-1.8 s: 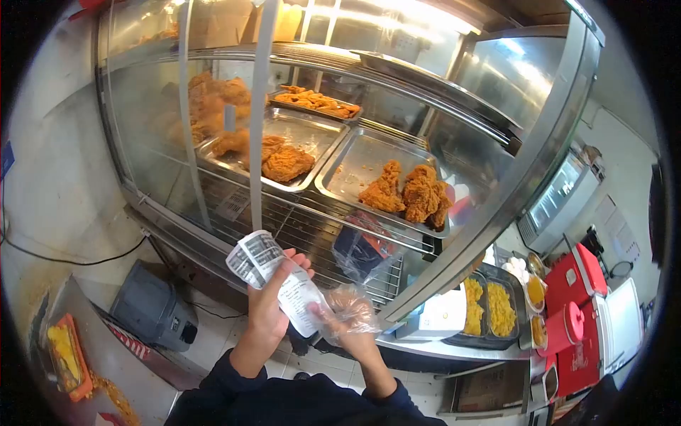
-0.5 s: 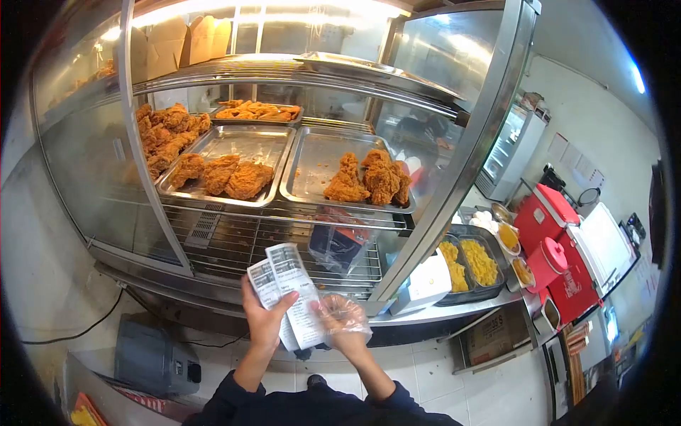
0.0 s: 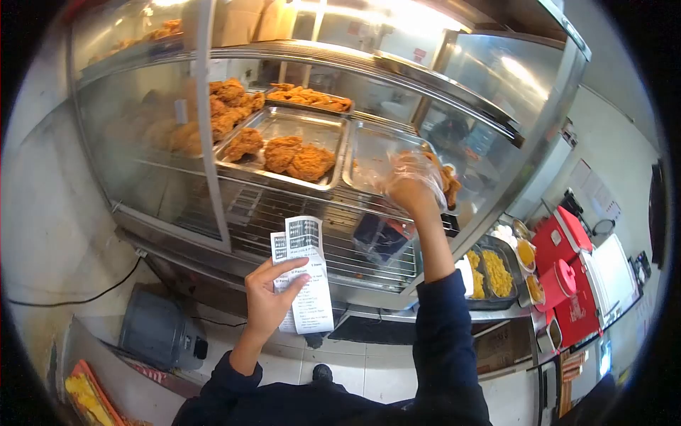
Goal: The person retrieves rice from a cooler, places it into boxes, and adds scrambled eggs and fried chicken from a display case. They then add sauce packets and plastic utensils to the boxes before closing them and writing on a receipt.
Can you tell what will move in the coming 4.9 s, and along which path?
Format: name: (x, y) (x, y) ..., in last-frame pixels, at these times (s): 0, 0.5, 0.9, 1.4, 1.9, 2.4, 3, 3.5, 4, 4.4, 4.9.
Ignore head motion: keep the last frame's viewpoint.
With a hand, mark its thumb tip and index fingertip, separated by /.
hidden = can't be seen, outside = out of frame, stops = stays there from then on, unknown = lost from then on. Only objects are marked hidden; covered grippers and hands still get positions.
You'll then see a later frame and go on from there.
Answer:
white paper receipt: (309, 274) (242, 282) (225, 313) outside outside outside outside outside outside outside outside
white paper receipt: (281, 272) (216, 293) (208, 329) outside hidden hidden hidden outside stops
white and red takeaway box: hidden hidden outside outside outside stops
fried chicken piece: (402, 176) (374, 164) (321, 175) outside (165, 423) outside stops
glass dish of scrambled eggs: hidden hidden (101, 343) (101, 343) (101, 343) (101, 343) (101, 343) (99, 357) (96, 367) (97, 371) (95, 376)
left hand: (306, 279)/(304, 260) (259, 324)/(236, 276) (261, 330)/(216, 317) outside outside outside outside outside outside outside outside
right hand: (385, 167)/(396, 148) (365, 154)/(369, 149) (322, 170)/(307, 166) outside outside (100, 359)/(103, 352) (111, 373)/(112, 366) (111, 380)/(111, 377) (110, 398)/(106, 391) (117, 401)/(101, 391) (92, 387)/(83, 360)

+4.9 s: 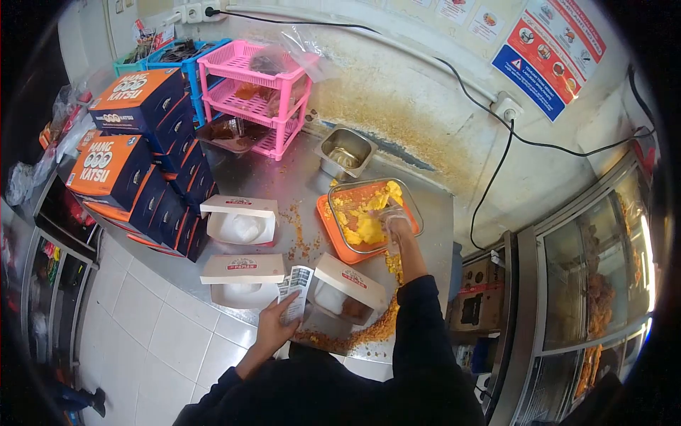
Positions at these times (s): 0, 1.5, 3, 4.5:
white paper receipt: (297, 294) (218, 276) (24, 155) (49, 266)
white paper receipt: (283, 292) (203, 278) (27, 170) hidden
metal serving scoop: (381, 213) (362, 205) hidden (343, 201)
dark sauce packet: hidden hidden (276, 62) (346, 273)
left hand: (300, 320)/(298, 292) (238, 302)/(227, 275) (47, 183)/(35, 149) (48, 258)/(39, 240)
right hand: (369, 212)/(384, 199) (374, 210)/(371, 189) (292, 73)/(297, 72) (356, 314)/(361, 321)

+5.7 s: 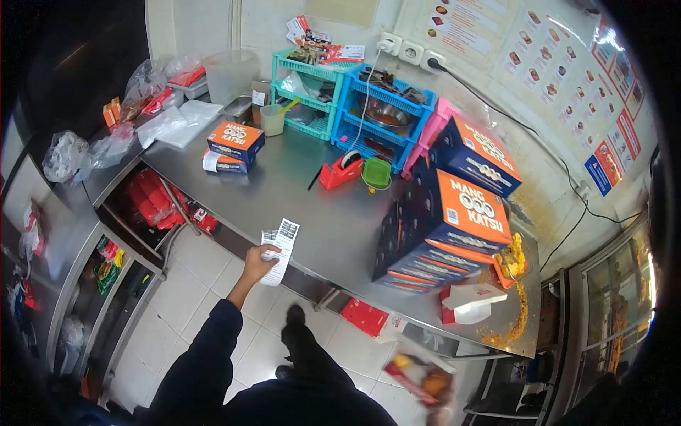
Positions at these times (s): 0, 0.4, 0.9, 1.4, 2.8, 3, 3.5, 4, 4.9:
white paper receipt: (281, 251) (262, 206) stops
white paper receipt: (267, 243) (254, 219) (216, 168) (174, 123) (209, 169) (233, 204) (232, 242) (245, 233) (229, 239)
white and red takeaway box: (419, 375) (303, 200) (287, 175) stops
green sauce packet: hidden hidden hidden (243, 85) (246, 195) (278, 178) stops
black pen: (315, 178) (315, 178) (315, 178) (315, 178) (315, 178) (315, 178) (308, 169) (313, 179) (324, 202)
left hand: (278, 260)/(278, 251) (265, 209)/(257, 188) (216, 171)/(218, 170) (173, 124)/(175, 123) (205, 170)/(212, 168) (225, 200)/(237, 200) (228, 239)/(235, 237) (238, 237)/(251, 221) (228, 236)/(226, 225)
right hand: (454, 376)/(440, 371) (328, 221)/(332, 218) (314, 137)/(321, 133) (241, 77)/(241, 74) (255, 176)/(257, 178) (288, 172)/(294, 172) (310, 169)/(313, 170) (290, 151)/(291, 150) (309, 217)/(327, 206)

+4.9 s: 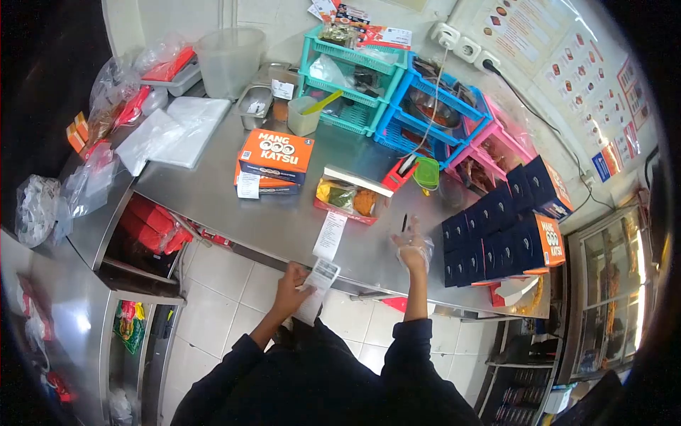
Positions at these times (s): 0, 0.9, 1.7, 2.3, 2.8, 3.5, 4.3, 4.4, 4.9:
white paper receipt: (317, 290) (477, 299) (565, 321) (576, 278) (598, 276) (606, 273) stops
left hand: (311, 285)/(308, 275) (467, 335)/(486, 289) (559, 338)/(573, 313) (575, 292)/(577, 269) (596, 287)/(599, 269) (604, 285)/(609, 268) stops
right hand: (392, 242)/(407, 227) (465, 344)/(462, 337) (554, 352)/(551, 350) (587, 321)/(589, 322) (609, 308)/(608, 311) (613, 279)/(613, 280) (617, 273)/(617, 274) (618, 273)/(618, 274) (621, 286)/(619, 287)

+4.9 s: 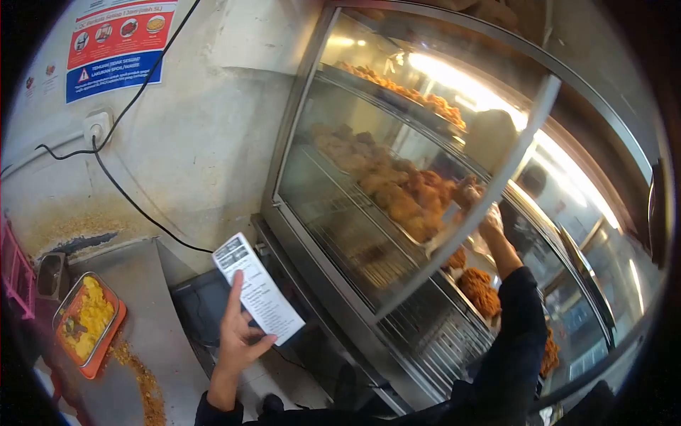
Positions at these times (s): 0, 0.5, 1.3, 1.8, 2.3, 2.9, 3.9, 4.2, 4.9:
white paper receipt: (259, 290) (260, 284) (185, 341) (125, 303) (110, 282) (125, 292) (153, 263) stops
white and red takeaway box: (152, 250) (152, 250) (152, 250) (152, 250) (152, 250) (152, 247) (165, 227) stops
large fried chicken piece: (468, 199) (450, 197) (184, 253) (199, 249) (199, 249) (199, 249) (199, 249) (199, 249) hidden
small fried chicken piece: hidden hidden hidden (206, 199) (128, 209) (135, 204) stops
left hand: (275, 336)/(237, 274) (300, 316)/(237, 275) (220, 333)/(169, 351) (147, 305)/(107, 301) (125, 297)/(90, 275) (135, 304)/(110, 279) (141, 242)/(128, 225) (133, 239)/(129, 224) (148, 245)/(144, 230)
right hand: (468, 193)/(466, 194) (465, 179)/(456, 177) (173, 220)/(168, 232) (166, 191)/(162, 193) (119, 214)/(116, 199) (153, 222)/(141, 216) (191, 206)/(184, 193) (182, 196)/(178, 182) (193, 231)/(186, 221)

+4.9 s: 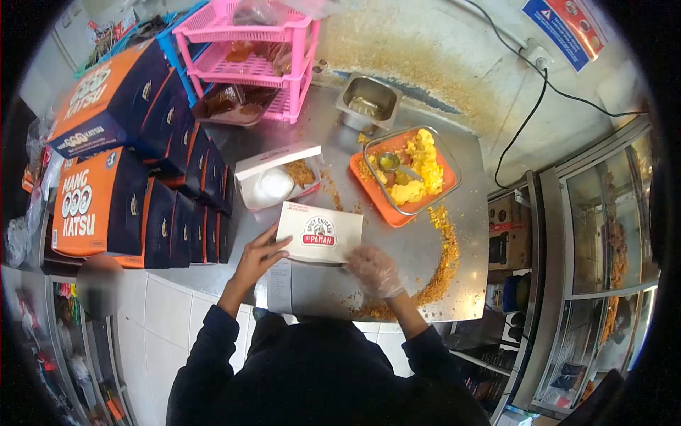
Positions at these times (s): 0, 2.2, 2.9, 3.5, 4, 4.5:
white and red takeaway box: (280, 178) (303, 178) (301, 173) (301, 174) (298, 176) (300, 169)
left hand: (286, 257)/(291, 238) (296, 199)/(308, 153) (303, 200)/(310, 155) (301, 204)/(313, 156) (305, 199)/(315, 164) (313, 189)/(314, 156)
right hand: (350, 273)/(349, 256) (394, 214)/(393, 204) (332, 177)/(327, 156) (340, 193)/(335, 162) (331, 195)/(326, 187) (360, 207)/(360, 195)

